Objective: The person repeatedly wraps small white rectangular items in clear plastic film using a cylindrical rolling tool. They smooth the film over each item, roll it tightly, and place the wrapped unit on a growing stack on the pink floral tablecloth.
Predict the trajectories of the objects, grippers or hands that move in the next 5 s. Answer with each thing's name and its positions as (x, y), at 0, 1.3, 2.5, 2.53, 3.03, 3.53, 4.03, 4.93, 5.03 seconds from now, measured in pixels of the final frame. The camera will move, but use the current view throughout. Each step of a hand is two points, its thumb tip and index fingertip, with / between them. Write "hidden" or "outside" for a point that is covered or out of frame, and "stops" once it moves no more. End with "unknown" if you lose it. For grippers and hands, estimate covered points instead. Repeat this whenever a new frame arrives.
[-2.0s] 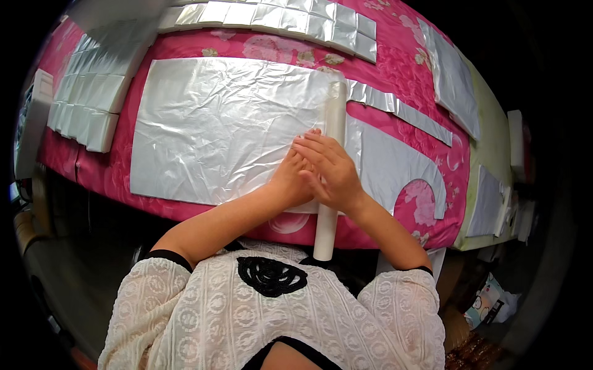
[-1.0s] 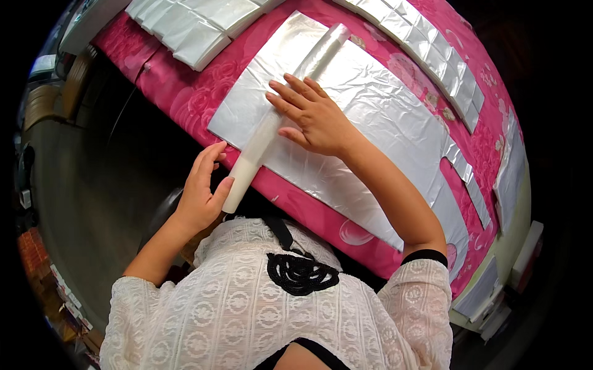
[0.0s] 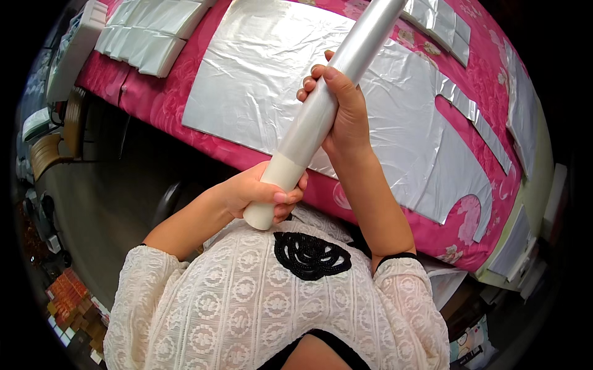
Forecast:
white cylindrical rolling tube: (324, 100) (296, 159) (357, 124) (356, 128) (394, 65) stops
thin translucent plastic bag: (338, 79) (364, 127) (369, 108) (367, 110) (362, 123) (368, 133) (370, 136) (378, 113) (378, 114)
left hand: (283, 199)/(304, 185) (242, 203)/(252, 208) (314, 212)/(341, 178) (313, 212)/(341, 180) (312, 204)/(338, 186) (299, 208)/(313, 192) (328, 158)/(348, 134) (341, 142)/(354, 125) (339, 140)/(347, 130)
right hand: (327, 69)/(327, 55) (409, 84)/(408, 90) (374, 130)/(382, 104) (362, 151)/(365, 124) (407, 85)/(409, 64) (354, 169)/(344, 147) (362, 154)/(359, 143) (371, 136)/(372, 112) (377, 134)/(373, 111)

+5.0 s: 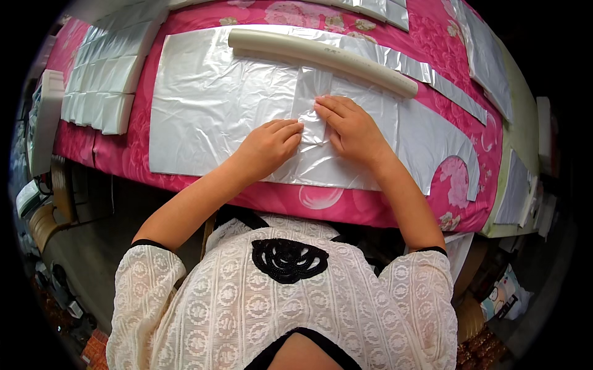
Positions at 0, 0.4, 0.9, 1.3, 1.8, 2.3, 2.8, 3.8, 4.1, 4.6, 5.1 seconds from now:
white cylindrical rolling tube: (326, 55) (326, 55) (326, 55) (326, 55) (326, 55) (326, 55) (326, 55) (321, 103) (364, 129) (391, 143) (377, 138)
thin translucent plastic bag: (312, 113) (309, 156) (305, 127) (319, 126) (358, 73) (384, 38) (401, 16) stops
thin translucent plastic bag: hidden hidden hidden hidden hidden hidden hidden (336, 113) (336, 113) (376, 132) (286, 119)
left hand: (294, 145)/(299, 134) (293, 200)/(305, 159) (295, 136)/(278, 102) (326, 164)/(312, 107) (269, 179)/(274, 171) (234, 214)/(233, 202) (257, 186)/(260, 163) (327, 159)/(326, 112) (353, 179)/(366, 135) (374, 186)/(384, 143) (214, 124)/(216, 125)
right hand: (331, 128)/(319, 108) (325, 164)/(313, 157) (317, 130)/(323, 143) (318, 132)/(322, 141) (281, 133)/(283, 101) (245, 202)/(242, 191) (404, 22)/(406, 24) (340, 170)/(344, 139) (428, 146)/(435, 130) (441, 156)/(447, 158) (360, 205)/(383, 197)

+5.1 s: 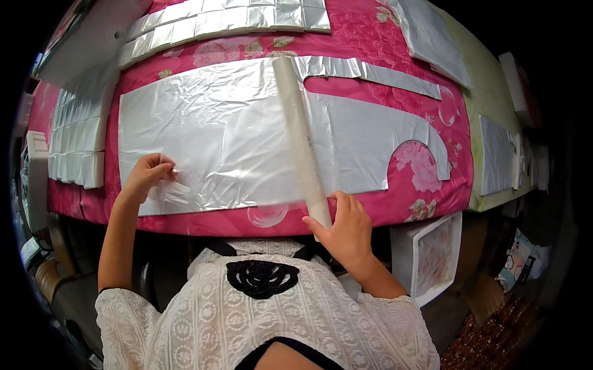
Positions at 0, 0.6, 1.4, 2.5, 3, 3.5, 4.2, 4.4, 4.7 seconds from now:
white cylindrical rolling tube: (302, 146) (300, 152) (299, 145) (299, 145) (302, 154) (182, 168) (132, 170) (129, 175) (154, 156)
thin translucent plastic bag: (236, 148) (218, 139) (233, 130) (216, 135) (210, 140) (174, 144) (142, 152) (147, 146) (183, 120)
left hand: (170, 166)/(172, 167) (235, 157)/(252, 131) (283, 160)/(280, 127) (292, 160)/(290, 127) (289, 157)/(288, 122) (133, 198)/(135, 177) (167, 239)/(143, 220) (152, 254)/(161, 222) (181, 239)/(193, 217)
right hand: (312, 214)/(334, 202) (297, 234)/(318, 229) (318, 57)/(306, 63) (113, 177)/(121, 160) (313, 178)/(305, 146) (166, 231)/(150, 216) (121, 164)/(117, 130) (111, 153)/(125, 131) (135, 122)/(151, 102)

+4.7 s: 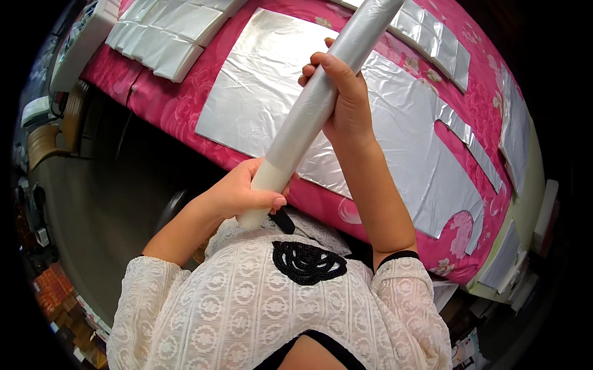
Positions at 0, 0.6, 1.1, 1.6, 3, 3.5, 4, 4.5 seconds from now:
white cylindrical rolling tube: (315, 102) (329, 140) (308, 171) (291, 186) (364, 139) (398, 88) stops
thin translucent plastic bag: (330, 80) (342, 118) (333, 148) (370, 138) (361, 130) (349, 153) (358, 154) (353, 158)
left hand: (286, 201)/(293, 180) (308, 168)/(306, 177) (275, 210)/(281, 214) (250, 223)/(253, 218) (329, 232)/(347, 196) (309, 214)/(325, 197) (319, 219)/(362, 168) (332, 173)/(357, 156)
right hand: (325, 54)/(326, 43) (339, 109)/(341, 105) (399, 104)/(393, 106) (435, 107)/(432, 111) (375, 158)/(378, 134) (382, 159)/(373, 135) (361, 177)/(357, 162) (364, 178)/(358, 162)

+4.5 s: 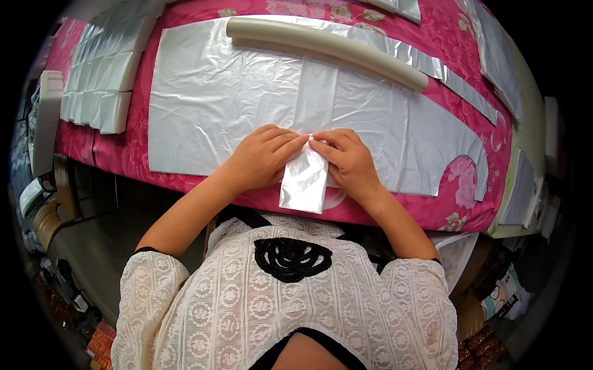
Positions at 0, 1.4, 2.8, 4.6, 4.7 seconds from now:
thin translucent plastic bag: (310, 137) (323, 127) (337, 124) (406, 2) (406, 2)
left hand: (289, 162)/(307, 137) (300, 171)/(310, 154) (345, 156)/(337, 95) (252, 173)/(254, 148) (256, 172)/(259, 147)
right hand: (327, 156)/(312, 142) (335, 144)/(325, 132) (346, 139)/(357, 122) (398, 17)/(402, 9) (392, 38)/(396, 24)

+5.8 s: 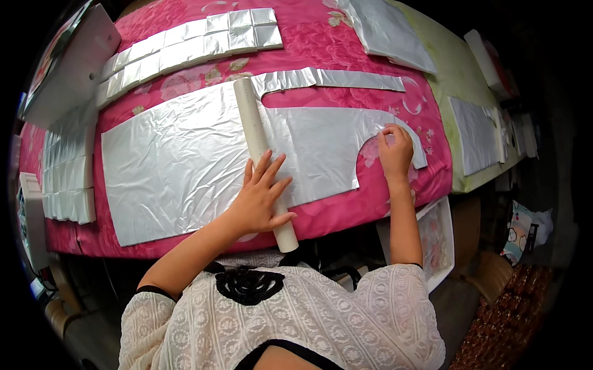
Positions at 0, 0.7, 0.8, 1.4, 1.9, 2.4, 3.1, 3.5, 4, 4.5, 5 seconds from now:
white cylindrical rolling tube: (263, 162) (260, 162) (263, 163) (263, 165) (263, 162) (263, 162) (263, 162) (263, 162) (263, 162) (263, 162) (243, 173)
thin translucent plastic bag: (278, 153) (202, 168) (197, 168) (191, 163) (197, 159) (189, 152) (179, 168) (195, 162) (192, 160) (186, 163) (191, 163)
left hand: (292, 213)/(288, 179) (139, 192)/(139, 186) (128, 184)/(128, 170) (258, 183)/(251, 149) (258, 184)/(250, 151) (258, 183)/(250, 150) (266, 181)/(256, 148) unknown
right hand: (380, 133)/(385, 133) (277, 244)/(300, 232) (277, 243)/(299, 235) (268, 187)/(285, 189) (305, 67)/(293, 66) (355, 33)/(338, 20) (186, 160)/(153, 148) (277, 104)/(272, 81) (306, 83)/(300, 69) (311, 153)/(312, 119) (243, 210)/(225, 178)

